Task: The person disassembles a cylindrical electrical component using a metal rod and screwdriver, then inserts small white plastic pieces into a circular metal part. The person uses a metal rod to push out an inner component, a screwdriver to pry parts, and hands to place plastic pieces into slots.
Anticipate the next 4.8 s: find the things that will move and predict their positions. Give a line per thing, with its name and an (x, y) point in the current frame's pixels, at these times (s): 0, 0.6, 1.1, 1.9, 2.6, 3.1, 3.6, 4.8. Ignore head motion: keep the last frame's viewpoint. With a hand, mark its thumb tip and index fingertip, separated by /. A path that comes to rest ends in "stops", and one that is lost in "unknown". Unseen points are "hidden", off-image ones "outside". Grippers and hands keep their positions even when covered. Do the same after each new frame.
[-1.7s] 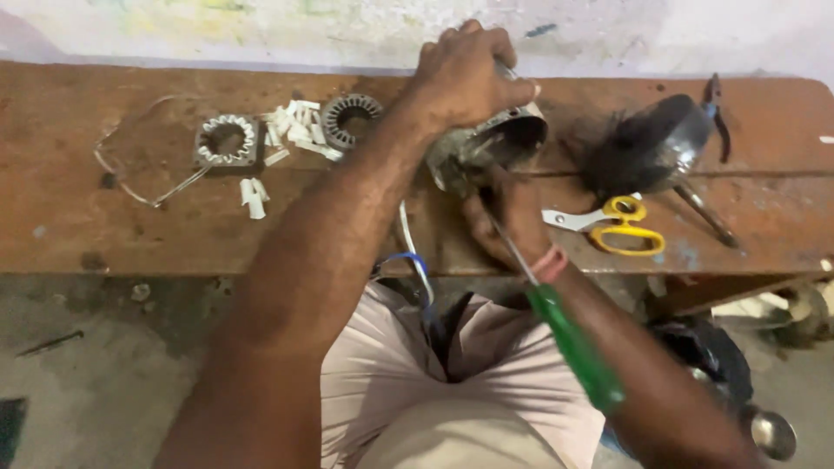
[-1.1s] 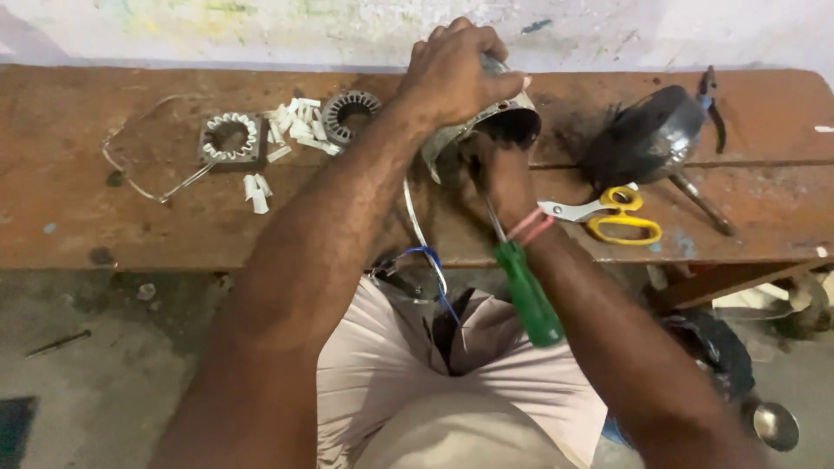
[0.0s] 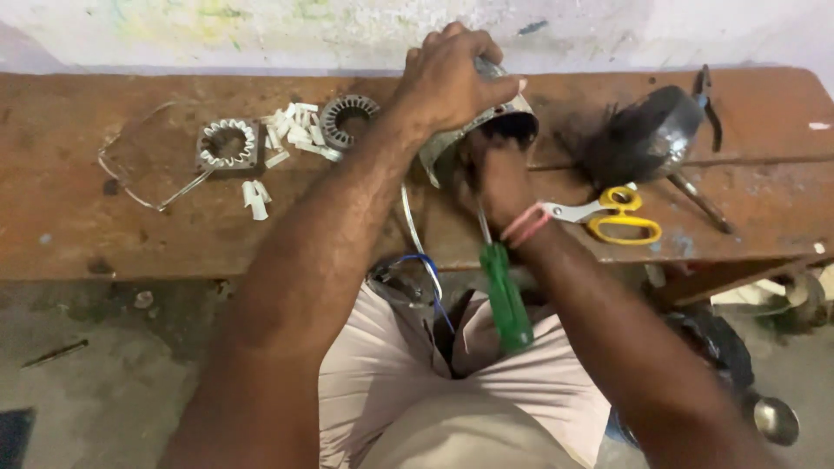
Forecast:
cylindrical metal motor housing: (480, 128) (487, 123) (484, 124) (471, 121) (463, 122) (457, 131) (446, 131) (442, 133)
long green-handled screwdriver: (487, 238) (522, 247) (503, 224) (526, 186) (546, 154) stops
white cable with blue wires: (418, 248) (418, 248) (418, 248) (418, 248) (418, 248) (418, 248) (506, 239) (521, 232)
left hand: (519, 89)/(493, 61) (524, 85)/(496, 56) (526, 86)/(499, 57) (479, 141)/(467, 45) (413, 88)/(408, 94) (417, 104)/(407, 91) (469, 144)/(468, 134) (483, 139)/(476, 126)
right hand: (465, 181)/(467, 158) (467, 182)/(463, 153) (468, 175)/(466, 155) (620, 133)/(604, 155) (548, 185)/(555, 153) (524, 190)/(531, 178) (491, 221)/(489, 209) (469, 193)/(491, 123)

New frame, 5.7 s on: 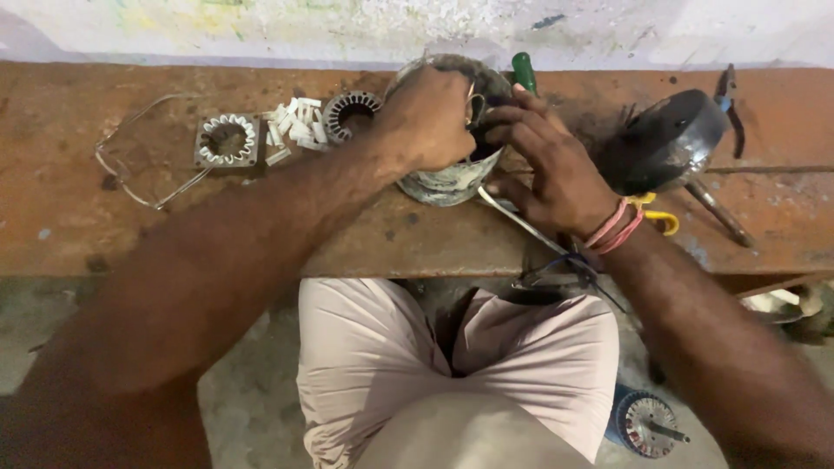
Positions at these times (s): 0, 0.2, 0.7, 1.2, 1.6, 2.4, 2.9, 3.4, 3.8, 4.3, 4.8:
left hand: (459, 136)/(454, 122) (458, 133)/(451, 116) (463, 129)/(456, 104) (472, 138)/(479, 115) (471, 143)/(477, 111) (470, 125)/(476, 118) (468, 126)/(478, 103) (476, 148)/(475, 125) (460, 136)/(469, 128) (468, 132)/(471, 135) (457, 146)/(462, 125)
right hand: (493, 185)/(490, 141) (494, 186)/(489, 141) (500, 182)/(494, 141) (516, 173)/(516, 96) (490, 121)/(500, 117) (498, 128)/(482, 103) (502, 138)/(486, 114) (502, 132)/(496, 123) (481, 133)/(483, 117) (500, 166)/(489, 127) (494, 175)/(492, 142)

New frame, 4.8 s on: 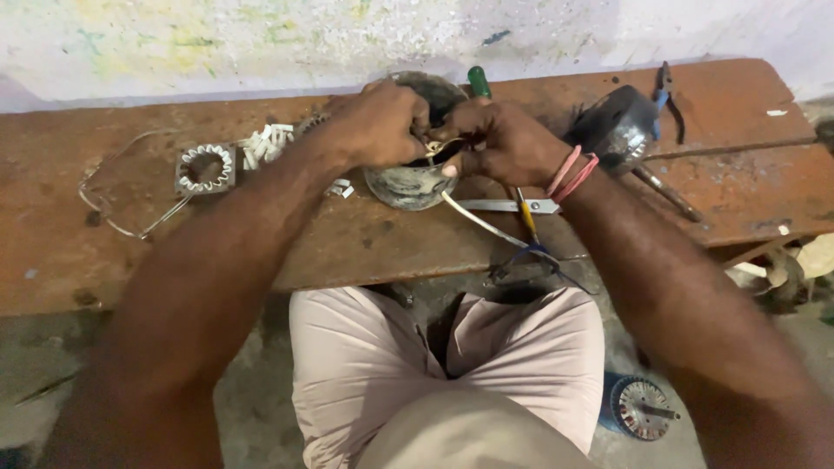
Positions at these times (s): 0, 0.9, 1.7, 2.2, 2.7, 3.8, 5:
left hand: (414, 154)/(418, 135) (406, 151)/(430, 129) (405, 138)/(407, 125) (399, 137)/(413, 138) (392, 133)/(422, 127) (440, 119)/(436, 106) (438, 118)/(445, 101)
right hand: (448, 176)/(443, 147) (445, 184)/(434, 142) (445, 180)/(433, 144) (440, 184)/(428, 143) (439, 191)/(426, 146) (443, 175)/(449, 131) (502, 85)/(486, 82)

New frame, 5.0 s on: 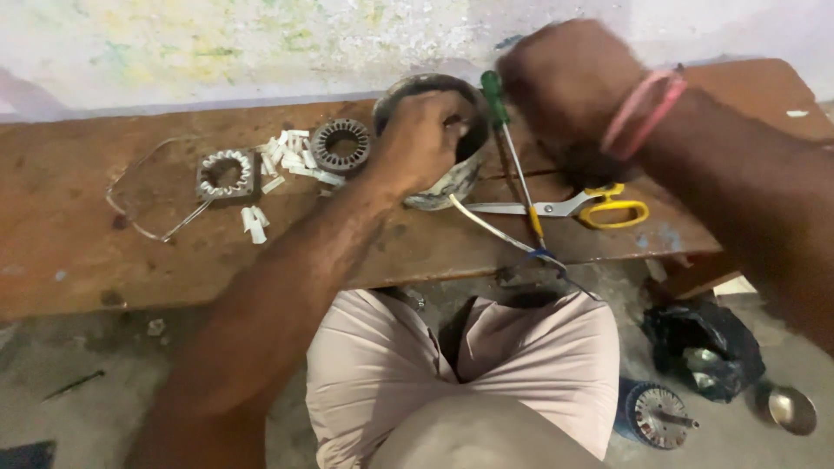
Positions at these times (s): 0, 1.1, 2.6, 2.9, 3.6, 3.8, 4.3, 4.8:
small black wire scrap: hidden hidden (475, 78) (499, 84) (559, 99) (577, 103) stops
left hand: (456, 128)/(463, 110) (437, 78)/(440, 34) (458, 117)/(454, 119) (459, 116)/(455, 113) (435, 144)/(461, 120) (425, 141)/(444, 130) (449, 93)/(448, 99) (442, 150)/(462, 137)
right hand: (521, 96)/(505, 93) (446, 131)/(438, 112) (486, 50)/(493, 51) outside (548, 130)/(541, 92) (470, 200)/(480, 143) (460, 188)/(477, 152) (468, 189)/(475, 154)

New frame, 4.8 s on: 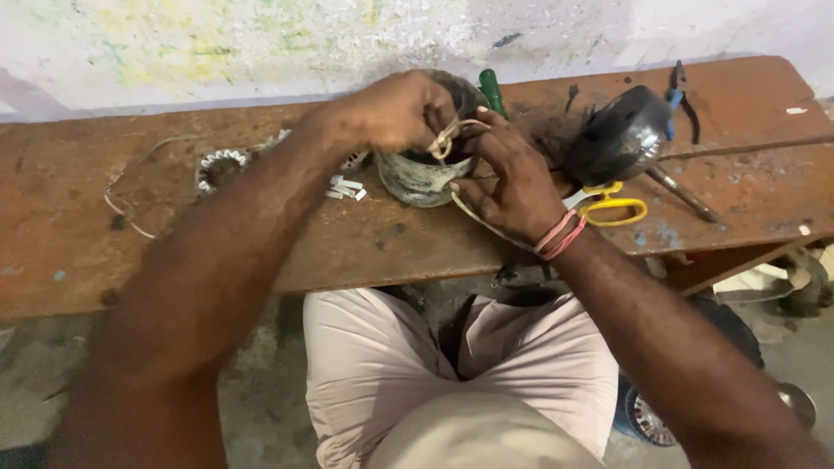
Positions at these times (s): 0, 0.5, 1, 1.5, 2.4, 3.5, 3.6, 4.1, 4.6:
cylindrical metal motor housing: (433, 141) (434, 141) (433, 140) (435, 139) (459, 99) (743, 94) (731, 125) (673, 120) (673, 120)
long green-handled screwdriver: (516, 168) (516, 168) (516, 168) (516, 168) (516, 168) (516, 168) (516, 168) (516, 168) (493, 160)
white cable with blue wires: (496, 231) (498, 232) (498, 228) (501, 230) (617, 197) (627, 179) (618, 192) stops
round slotted metal stator: (328, 142) (328, 142) (328, 142) (328, 142) (328, 142) (328, 142) (328, 142) (328, 142) (347, 138)
yellow-handled scissors: (582, 202) (582, 202) (582, 202) (582, 202) (582, 202) (582, 202) (582, 202) (582, 202) (561, 206)
left hand: (433, 147)/(452, 133) (457, 138)/(460, 128) (435, 122)/(428, 102) (434, 115)/(432, 86) (389, 106)/(384, 90) (409, 161)/(406, 151) (412, 160)/(409, 150) (319, 138)/(289, 123) (354, 129)/(337, 114)
right hand: (458, 186)/(465, 151) (459, 187)/(469, 151) (459, 188)/(475, 151) (457, 178)/(477, 156) (536, 101)/(510, 96) (612, 106)/(613, 93) (601, 113)/(603, 98) (522, 205)/(518, 181) (497, 200)/(489, 186)

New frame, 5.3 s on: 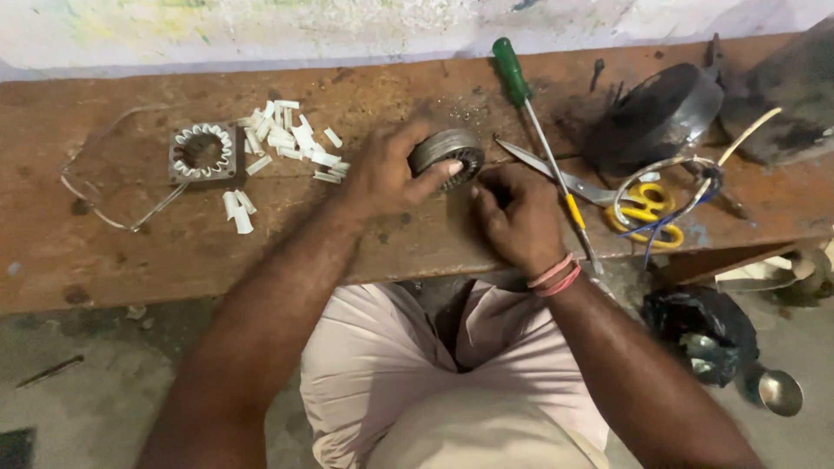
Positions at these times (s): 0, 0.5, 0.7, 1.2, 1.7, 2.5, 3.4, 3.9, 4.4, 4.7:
round slotted metal stator: (447, 159) (454, 147) (446, 143) (450, 144) (458, 142) stops
small white plastic piece: hidden hidden hidden hidden hidden (411, 179) (463, 196) (476, 209) (471, 216) (472, 216)
left hand: (458, 167)/(442, 141) (456, 159)/(444, 112) (450, 153)/(435, 110) (454, 156)/(437, 111) (320, 151)/(320, 138) (386, 189)/(392, 173) (446, 208)/(451, 196) (466, 224)/(470, 205) (461, 215)/(462, 210) (463, 218)/(464, 209)
right hand: (479, 190)/(485, 177) (483, 187)/(487, 180) (482, 187)/(488, 180) (488, 187)/(491, 179) (488, 188)/(491, 183) (485, 188)/(492, 177) (485, 201)/(490, 182) (487, 218)/(487, 205) (488, 220)/(489, 214) (493, 220)/(491, 209)

